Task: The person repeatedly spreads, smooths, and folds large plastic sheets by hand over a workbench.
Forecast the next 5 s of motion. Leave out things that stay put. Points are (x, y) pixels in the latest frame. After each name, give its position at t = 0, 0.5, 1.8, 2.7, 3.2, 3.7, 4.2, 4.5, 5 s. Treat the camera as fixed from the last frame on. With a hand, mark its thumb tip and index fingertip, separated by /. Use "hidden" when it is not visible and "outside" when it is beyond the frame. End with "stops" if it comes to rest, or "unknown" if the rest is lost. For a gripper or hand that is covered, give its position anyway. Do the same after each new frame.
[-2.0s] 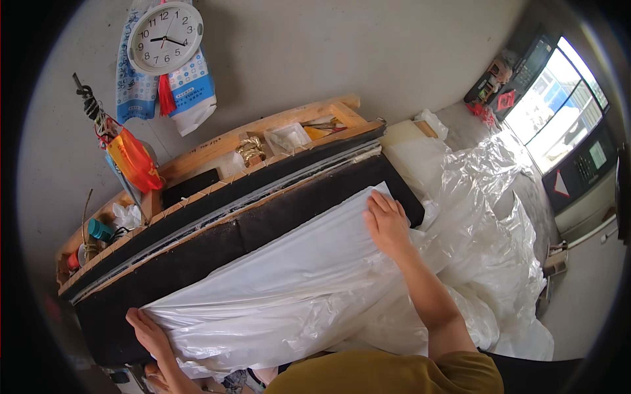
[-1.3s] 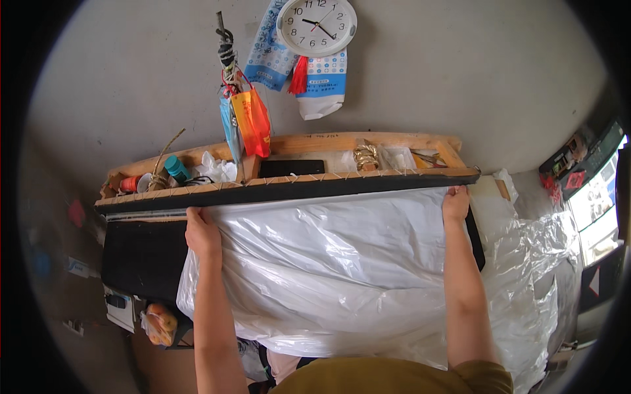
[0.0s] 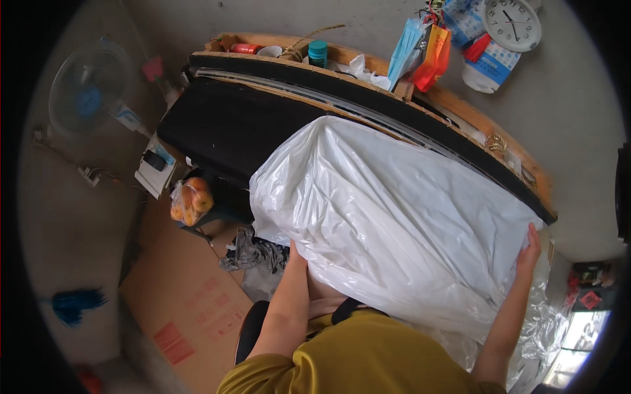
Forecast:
large white plastic sheet: (385, 227) (326, 235) (415, 233) (400, 246) (417, 237) (482, 214) (434, 277) (427, 265) (354, 214)
left hand: (283, 238)/(298, 236) (110, 93)/(123, 60) (372, 251)/(374, 229) (281, 237)/(282, 223) (210, 169)/(206, 150) (240, 94)/(232, 101) (224, 108)/(221, 106) (216, 108)/(214, 104) (239, 100)/(237, 113)
right hand: (531, 233)/(529, 224) (377, 261)/(365, 250) (507, 202)/(509, 194) (382, 214)/(376, 212) (469, 234)/(495, 211) (588, 226)/(602, 222) (480, 318)/(491, 314) (509, 261)/(519, 260) (366, 269)/(363, 253)

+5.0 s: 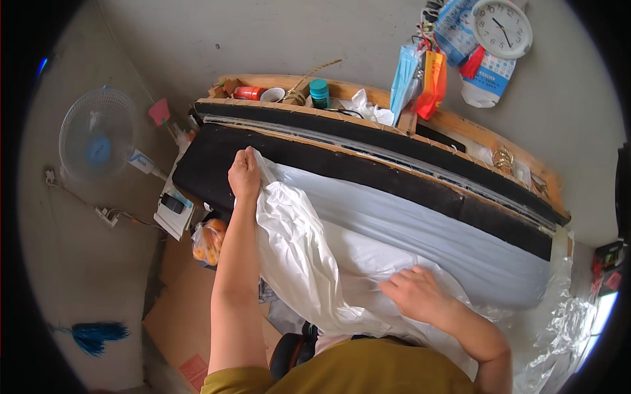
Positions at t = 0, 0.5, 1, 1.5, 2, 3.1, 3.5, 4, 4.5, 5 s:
large white plastic sheet: (370, 251) (363, 272) (436, 292) (492, 296) (448, 297) (407, 246) (414, 237) (440, 245) (440, 295) (441, 290)
left hand: (249, 148)/(249, 160) (241, 152)/(243, 164) (244, 152)/(243, 154) (220, 154)/(215, 154) (214, 159)/(210, 155) (256, 139)/(252, 140) (263, 132)/(255, 130) (232, 135)/(222, 131) (246, 191)/(244, 181) (291, 184)/(290, 183)
right hand: (384, 302)/(380, 287) (473, 338)/(467, 330) (513, 367)/(519, 354) unknown

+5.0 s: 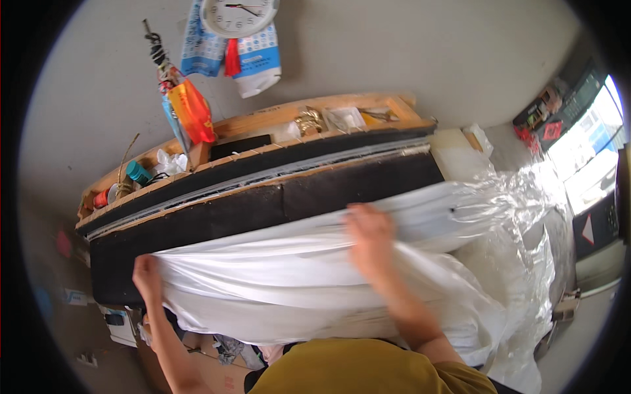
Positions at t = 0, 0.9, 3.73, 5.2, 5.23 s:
large white plastic sheet: (320, 276) (365, 254) (309, 261) (318, 263) (316, 269)
left hand: (157, 261)/(156, 260) (109, 279)/(107, 282) (97, 309)/(99, 302) (162, 287)/(153, 287) (143, 290)/(136, 290)
right hand: (354, 239)/(350, 222) (485, 179)/(489, 184) (433, 148)/(434, 145) (380, 192)/(384, 175) (362, 212)/(365, 192)

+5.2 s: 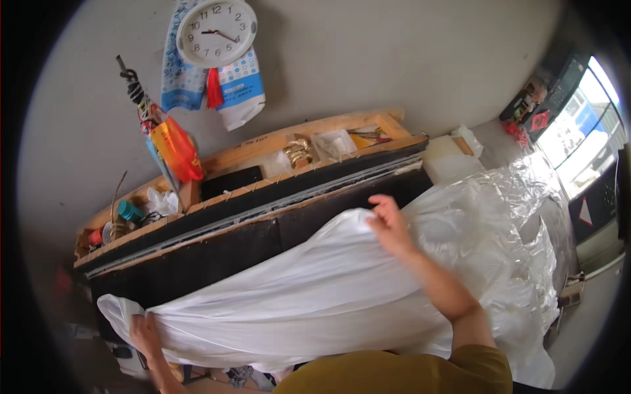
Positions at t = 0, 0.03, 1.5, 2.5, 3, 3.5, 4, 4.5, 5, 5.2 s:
large white plastic sheet: (320, 291) (318, 295) (325, 287) (343, 293) (267, 295) (262, 284) (301, 274) (335, 311) (365, 302) (357, 282)
left hand: (166, 321)/(157, 321) (148, 324)/(140, 324) (115, 306)/(114, 306) unknown
right hand: (378, 213)/(381, 195) (361, 236)/(363, 215) (433, 279)/(438, 272) (402, 212)/(404, 199) (435, 155)/(438, 152) (444, 150)/(439, 153) (417, 180)/(426, 166) (328, 292)/(327, 290) (394, 257)/(397, 238) (426, 252)/(428, 248)

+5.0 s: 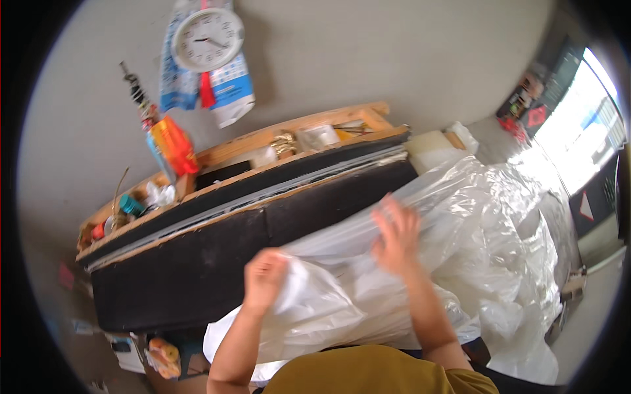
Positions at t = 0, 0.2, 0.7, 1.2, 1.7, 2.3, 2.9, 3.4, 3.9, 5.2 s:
large white plastic sheet: (350, 286) (344, 267) (286, 280) (264, 290) (314, 281) (352, 259) (322, 272) (339, 284) (256, 278) (314, 297)
left hand: (281, 262)/(284, 250) (185, 261)/(199, 255) (127, 280)/(129, 280) (131, 277)/(136, 278) (131, 273)/(129, 273) (117, 297)/(114, 296) (107, 311)/(107, 309) (111, 352)/(111, 349) (114, 261)/(113, 261) (132, 324)/(125, 316)
right hand: (381, 243)/(381, 222) (415, 240)/(417, 235) (395, 189)/(411, 176) (179, 337)/(182, 337) (483, 254)/(482, 243) (489, 133)/(497, 108) (394, 203)/(398, 183) (381, 193)/(383, 187) (421, 152)/(421, 148) (327, 250)/(327, 229)

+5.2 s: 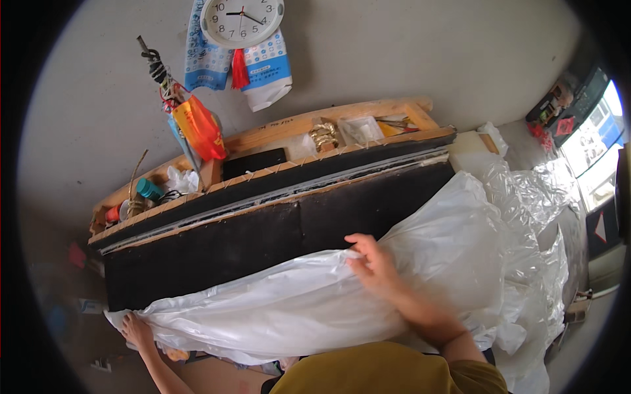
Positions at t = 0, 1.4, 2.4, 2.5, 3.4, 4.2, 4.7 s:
large white plastic sheet: (335, 300) (337, 314) (305, 267) (302, 267) (347, 320) (362, 326) (367, 307)
left hand: (142, 319)/(135, 311) (175, 315)/(175, 313) (190, 230)/(180, 231) (191, 229)/(181, 227) (325, 274)/(323, 250) (340, 283)/(342, 271) (116, 301)/(120, 272)
right hand: (354, 255)/(354, 233) (377, 290)/(385, 264) (407, 154)/(413, 163) (409, 148)/(414, 160) (357, 258)/(365, 257) (357, 286)/(348, 283) (430, 307)/(424, 302)

